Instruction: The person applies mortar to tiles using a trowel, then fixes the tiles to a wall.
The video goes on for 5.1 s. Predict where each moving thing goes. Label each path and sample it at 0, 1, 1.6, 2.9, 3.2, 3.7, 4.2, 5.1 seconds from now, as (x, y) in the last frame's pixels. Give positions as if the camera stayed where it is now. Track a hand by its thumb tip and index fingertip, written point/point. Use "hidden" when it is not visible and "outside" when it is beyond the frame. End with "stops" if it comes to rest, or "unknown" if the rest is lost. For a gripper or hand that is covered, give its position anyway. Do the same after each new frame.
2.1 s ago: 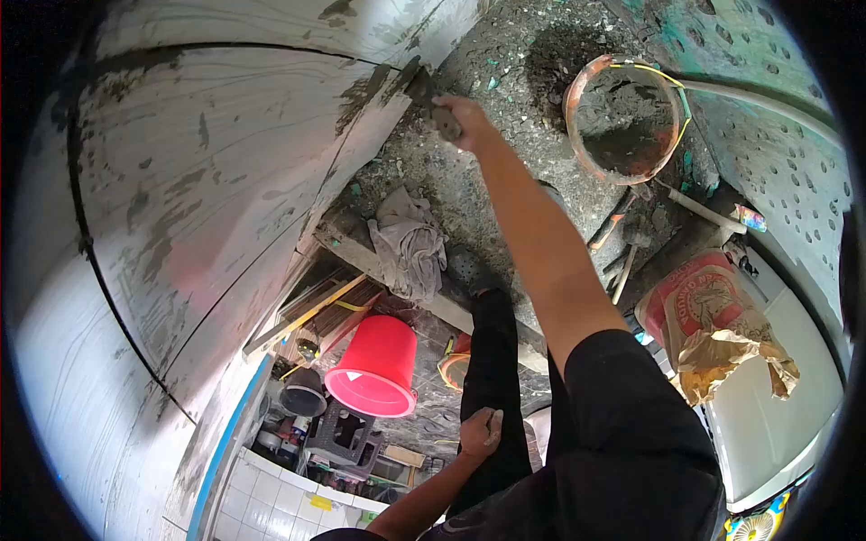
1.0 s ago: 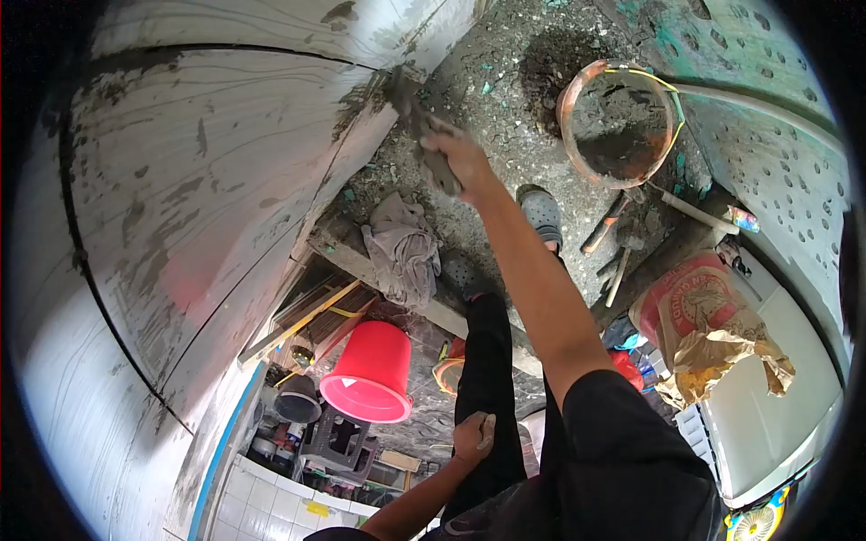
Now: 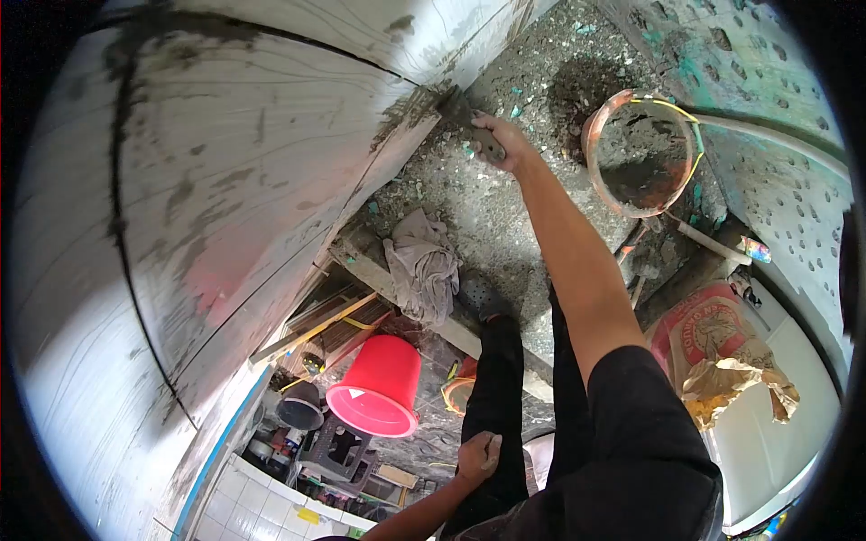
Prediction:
mortar-covered putty knife trowel: (470, 124) (461, 141) (435, 111) (557, 56) (511, 60) (491, 55) (457, 131) (448, 138)
left hand: (498, 437)/(493, 441) (498, 441)/(491, 447) (504, 436)/(497, 441) (516, 431)/(507, 440) (518, 431)/(510, 439) (521, 432)/(513, 439) (514, 432)/(505, 440) (509, 434)/(502, 440)
right hand: (474, 121)/(467, 120) (461, 146)/(454, 137) (412, 140)/(413, 123) (560, 49)/(553, 35) (508, 87)/(506, 68) (493, 77)/(501, 54) (479, 154)/(478, 130) (442, 165)/(446, 137)

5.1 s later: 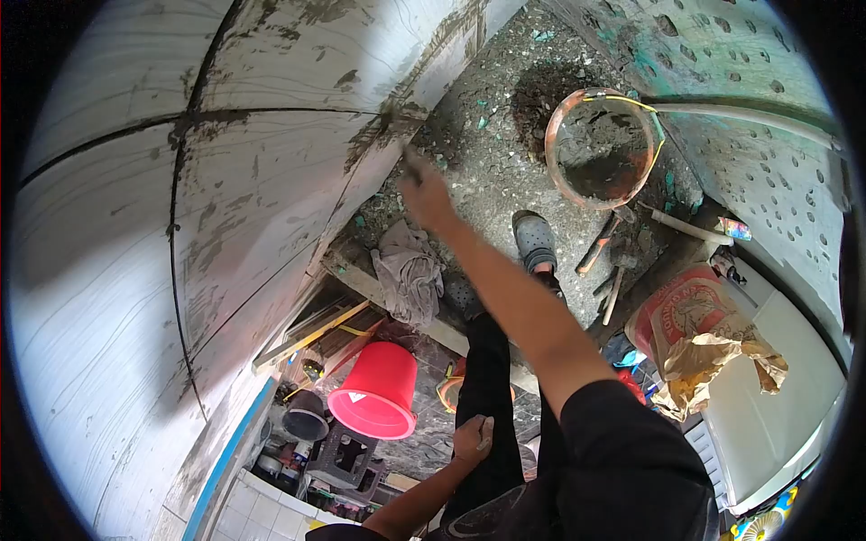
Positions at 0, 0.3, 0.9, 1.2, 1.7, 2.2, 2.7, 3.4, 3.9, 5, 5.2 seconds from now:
mortar-covered putty knife trowel: (407, 156) (417, 171) (376, 207) (370, 179) (389, 166) (581, 217) (570, 129) (627, 184) (398, 193) (332, 184) (386, 208)
left hand: (490, 418)/(485, 425) (487, 420)/(482, 425) (480, 432)/(476, 436) (461, 430)/(460, 433) (429, 439)/(434, 438) (419, 428)/(426, 430) (452, 400)/(460, 410) (445, 403)/(454, 411) (410, 432)/(419, 439) (401, 461)/(414, 463) (405, 463)/(418, 465)
right hand: (403, 179)/(406, 155) (418, 177)/(416, 176) (391, 218)/(379, 204) (357, 196)/(379, 159) (391, 161)/(385, 164) (580, 233)/(580, 216) (572, 146)/(572, 148) (642, 184)/(632, 184) (398, 244)/(403, 217) (317, 217)/(329, 192) (382, 230)/(384, 216)

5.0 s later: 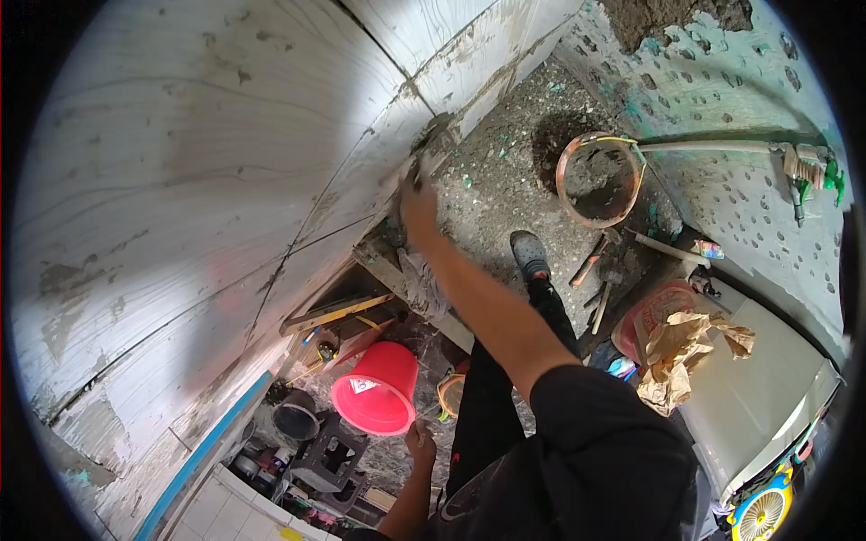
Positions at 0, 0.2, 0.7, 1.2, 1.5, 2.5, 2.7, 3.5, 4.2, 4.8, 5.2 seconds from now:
mortar-covered putty knife trowel: (417, 162) (450, 185) (440, 156) (396, 179) (456, 195) (480, 124) (473, 72) (451, 125) (451, 149) (461, 156) (305, 199)
left hand: (418, 421)/(427, 427) (422, 422)/(431, 429) (420, 421)/(429, 427) (414, 430)/(424, 432) (411, 428)/(420, 432) (423, 429)/(431, 435) (428, 432)/(437, 432) (412, 448)/(423, 448) (413, 463)/(425, 463) (371, 451)/(382, 450) (350, 462)/(362, 460)
right hand: (403, 182)/(412, 168) (447, 198)/(446, 193) (444, 157)/(436, 155) (387, 201)/(401, 170) (460, 208)/(459, 203) (485, 110)/(488, 121) (468, 31)/(461, 46) (452, 113)/(450, 124) (453, 143)/(455, 151) (479, 157)/(468, 163) (299, 215)/(304, 193)

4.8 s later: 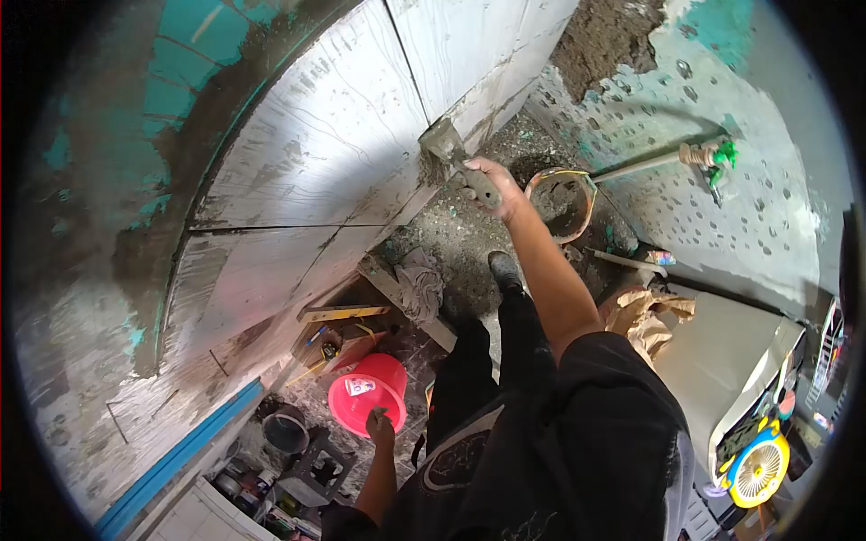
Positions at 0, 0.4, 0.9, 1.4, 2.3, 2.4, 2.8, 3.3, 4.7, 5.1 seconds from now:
mortar-covered putty knife trowel: (460, 162) (387, 174) (410, 191) (431, 170) (370, 252) (375, 225) (381, 218) (359, 280) (560, 216) (542, 158)
left hand: (377, 408)/(386, 410) (358, 418)/(368, 420) (355, 434)/(365, 436) (363, 446)/(374, 450) (366, 440)/(376, 441) (365, 440)/(376, 441) (366, 450)/(375, 450) (359, 433)/(369, 434) (442, 385)/(436, 396) (432, 374)/(429, 384)
right hand: (468, 162)/(462, 166) (385, 179)/(385, 172) (415, 197)/(405, 196) (431, 184)/(427, 180) (367, 263)/(367, 256) (367, 229)/(368, 226) (382, 212)/(381, 210) (358, 294)/(363, 277) (569, 221)/(567, 222) (554, 166)/(543, 161)

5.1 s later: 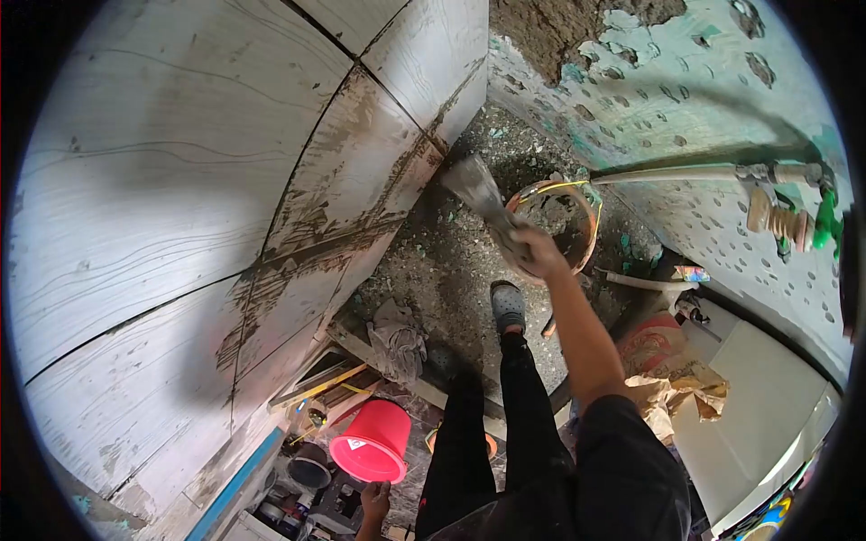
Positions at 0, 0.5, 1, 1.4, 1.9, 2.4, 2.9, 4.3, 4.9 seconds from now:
mortar-covered putty knife trowel: (492, 210) (402, 164) (471, 206) (468, 187) (433, 163) (420, 173) (544, 236) (434, 178) (457, 167)
left hand: (387, 484)/(387, 491) (394, 499)/(395, 506) (395, 443)/(400, 459) (433, 383)/(419, 388) (408, 364)/(394, 367) (412, 370)/(399, 373) (424, 371)/(412, 374) (382, 356)/(374, 360) (398, 353)/(386, 355)
right hand: (512, 226)/(498, 211) (385, 192)/(401, 178) (467, 215)/(468, 215) (466, 193)/(465, 196) (429, 179)/(434, 169) (404, 196)/(417, 187) (541, 246)/(547, 239) (419, 190)/(434, 184) (454, 168)/(452, 172)

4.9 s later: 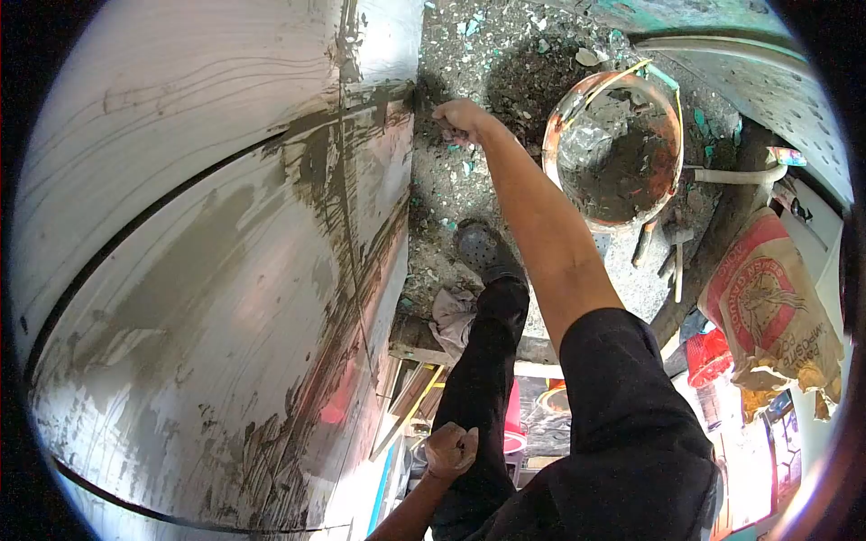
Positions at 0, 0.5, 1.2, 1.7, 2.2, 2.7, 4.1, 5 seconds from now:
mortar-covered putty knife trowel: (436, 108) (384, 193) (429, 108) (395, 136) (350, 162) (390, 161) (426, 29) outside
left hand: (473, 428)/(459, 444) (492, 431)/(480, 442) (484, 432)/(470, 443) (494, 431)/(480, 442) (500, 431)/(487, 440) stops
right hand: (433, 113)/(433, 119) (395, 237)/(405, 198) (431, 103)/(432, 111) (412, 157)/(410, 166) (353, 254)/(368, 200) (392, 205)/(404, 175) (429, 67)/(434, 54) outside/(393, 15)

